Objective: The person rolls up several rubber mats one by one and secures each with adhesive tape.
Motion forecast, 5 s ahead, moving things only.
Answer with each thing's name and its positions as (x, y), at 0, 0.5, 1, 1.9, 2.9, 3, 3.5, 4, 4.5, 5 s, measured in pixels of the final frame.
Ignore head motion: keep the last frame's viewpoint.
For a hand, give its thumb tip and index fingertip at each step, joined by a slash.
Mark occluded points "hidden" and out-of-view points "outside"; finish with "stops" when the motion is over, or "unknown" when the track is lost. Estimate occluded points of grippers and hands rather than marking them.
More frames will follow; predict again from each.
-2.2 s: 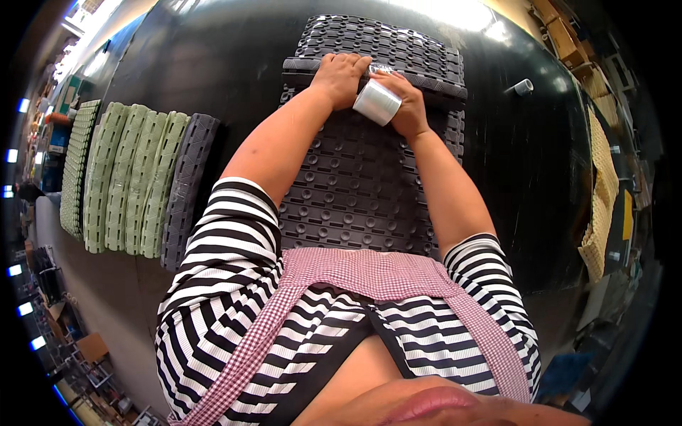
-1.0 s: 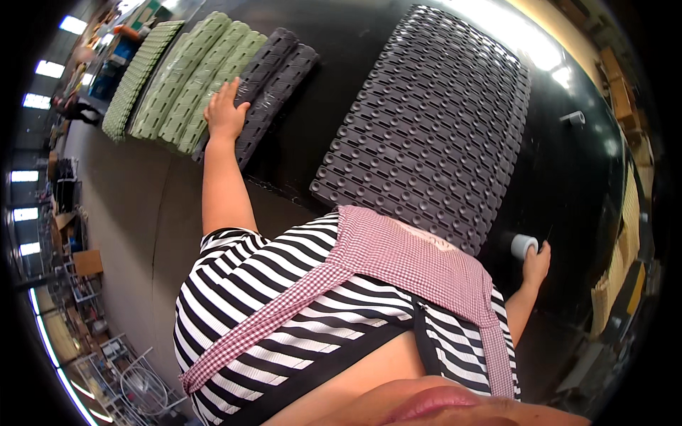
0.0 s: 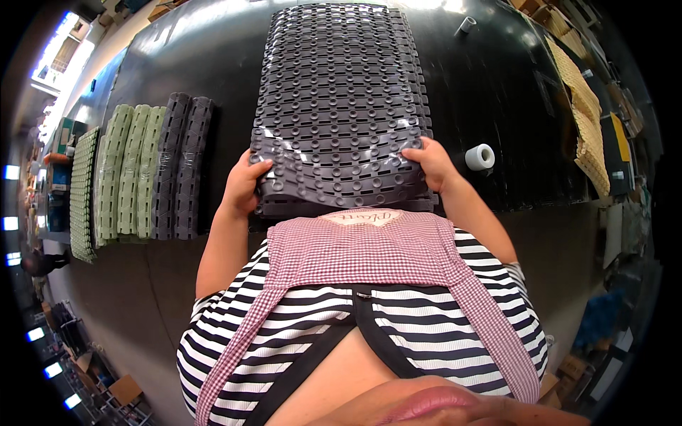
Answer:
dark gray rubber mat: (341, 112) (348, 119) (345, 90) (345, 126) (345, 119) (345, 119) (343, 111) (344, 77) (340, 63) (340, 51)
left hand: (269, 158)/(268, 140) (274, 179)/(260, 148) (253, 153)/(269, 151) (304, 199)/(309, 185) (307, 189)/(302, 179) (307, 190)/(302, 179) (306, 168)/(308, 153) (337, 101)/(316, 74) (335, 81)/(327, 80) (331, 95)/(335, 69)
right hand: (403, 147)/(401, 136) (434, 157)/(433, 138) (442, 145)/(434, 136) (396, 195)/(392, 179) (398, 188)/(400, 178) (398, 188)/(400, 178) (401, 166)/(397, 154) (379, 100)/(383, 74) (371, 114)/(379, 85) (379, 90)/(378, 71)

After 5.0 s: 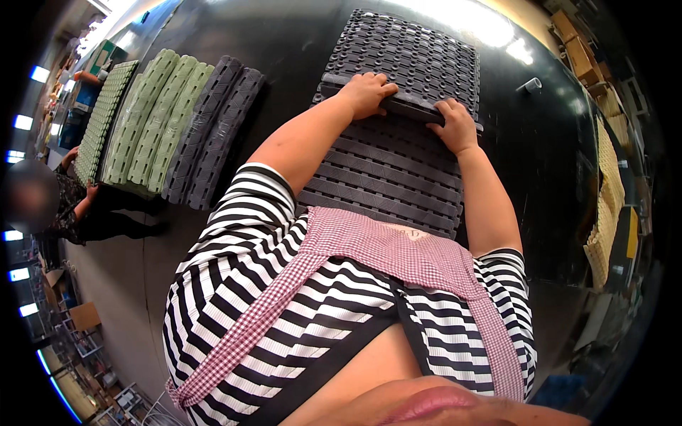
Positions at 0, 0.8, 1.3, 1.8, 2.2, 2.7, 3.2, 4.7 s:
clear tape roll: (502, 221) (502, 221) (502, 221) (502, 221) (502, 221) (502, 221) (502, 221) (427, 184)
dark gray rubber mat: (405, 72) (393, 103) (393, 139) (395, 140) (390, 127) (414, 107) (393, 156) (371, 171)
left hand: (383, 114)/(396, 90) (386, 127)/(387, 115) (319, 148)/(308, 130) (323, 146)/(312, 130) (366, 140)/(365, 118) (411, 123)/(398, 89) (368, 172)/(382, 140) (400, 207)/(410, 159)
right hand: (431, 125)/(437, 107) (415, 177)/(416, 150) (460, 194)/(465, 184) (463, 204)/(468, 194) (408, 162)/(416, 140) (423, 133)/(432, 105) (415, 180)/(410, 150) (425, 174)/(418, 171)

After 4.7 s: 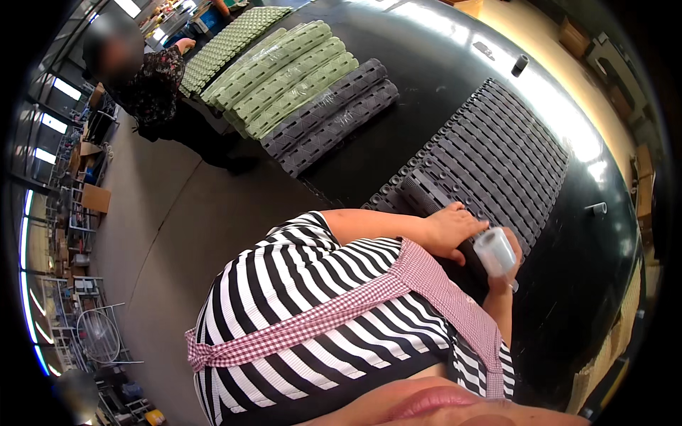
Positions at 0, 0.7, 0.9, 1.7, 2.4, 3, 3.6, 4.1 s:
clear tape roll: (494, 251) (480, 242) (479, 240) (479, 242) (480, 239) stops
left hand: (461, 262)/(488, 225) (302, 52)/(280, 43) (240, 68)/(219, 66) (250, 57)/(227, 52) (447, 234)/(483, 211) (299, 71)/(280, 51) (473, 245)/(495, 229) (487, 223)/(494, 221)
right hand: (495, 243)/(490, 238) (482, 232)/(482, 232) (481, 232)/(481, 232) (481, 233)/(480, 232) (481, 229)/(480, 229) (483, 231)/(480, 230) (482, 222)/(478, 210) (476, 224)/(473, 224)

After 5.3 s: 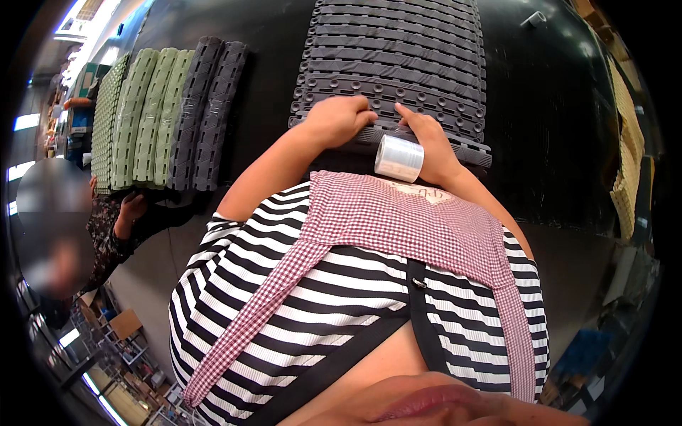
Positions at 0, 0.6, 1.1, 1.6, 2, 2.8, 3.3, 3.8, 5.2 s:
clear tape roll: (399, 159) (401, 120) (401, 135) (404, 33) (412, 88) (411, 27) (409, 96) (407, 32) (524, 175)
dark gray rubber mat: (384, 128) (384, 123) (396, 83) (393, 53) (401, 53) (400, 45) (399, 64) (394, 70) (202, 54)
left hand: (372, 123)/(362, 115) (373, 135)/(373, 107) (384, 99)/(379, 65) (379, 70)/(381, 38) (379, 65)/(384, 33) (386, 63)/(392, 29) (382, 75)/(385, 50) (383, 94)/(389, 71) (203, 79)/(185, 59)
right hand: (395, 149)/(399, 108) (399, 111)/(395, 83) (397, 130)/(394, 103) (399, 33)/(395, 28) (404, 88)/(401, 64) (409, 24)/(406, 16) (404, 97)/(402, 74) (404, 29)/(399, 27) (531, 175)/(528, 171)

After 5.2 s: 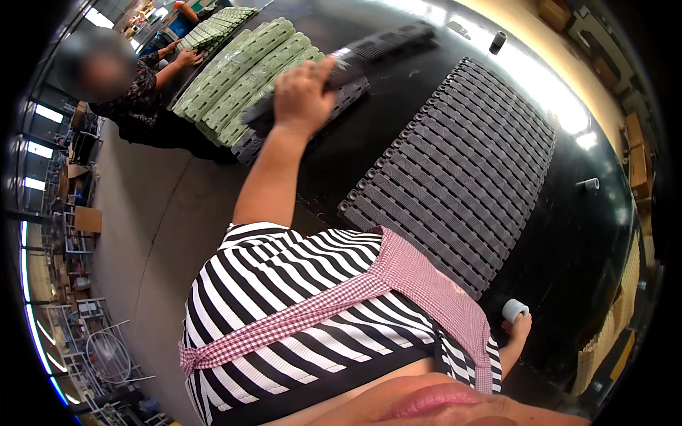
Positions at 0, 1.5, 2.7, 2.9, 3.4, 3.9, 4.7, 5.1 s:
dark gray rubber mat: (343, 66) (276, 89) stops
dark gray rubber mat: (467, 176) (484, 177) (472, 161) (471, 157) (474, 156) (472, 160) stops
left hand: (331, 88)/(332, 60) (466, 202)/(473, 194) (393, 206)/(395, 190) (392, 207)/(395, 190) (394, 212)/(398, 189) (383, 218)/(398, 190) (382, 217)/(394, 188) (382, 217)/(390, 185)
right hand: (520, 314)/(518, 309) (492, 280)/(507, 270) (498, 250)/(498, 249) (496, 242)/(493, 242) (494, 241)/(489, 242) (494, 245)/(488, 246) (504, 256)/(492, 254) (504, 255)/(494, 255)

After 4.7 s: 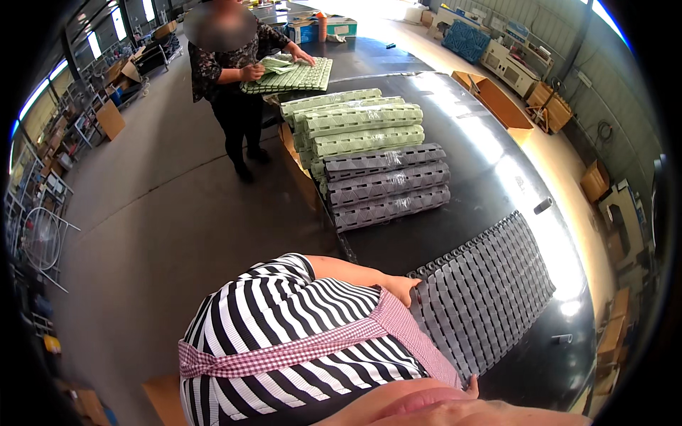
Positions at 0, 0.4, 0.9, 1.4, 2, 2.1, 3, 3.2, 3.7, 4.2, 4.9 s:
dark gray rubber mat: (485, 293) (485, 294) (484, 291) (485, 293) (484, 296) (483, 304) (567, 309) (522, 297) (481, 305) (488, 310) (484, 312)
left hand: (406, 307)/(422, 288) (405, 307)/(420, 284) (405, 307)/(421, 287) (406, 308)/(423, 291) (405, 304)/(416, 293) (428, 290)/(432, 287) unknown

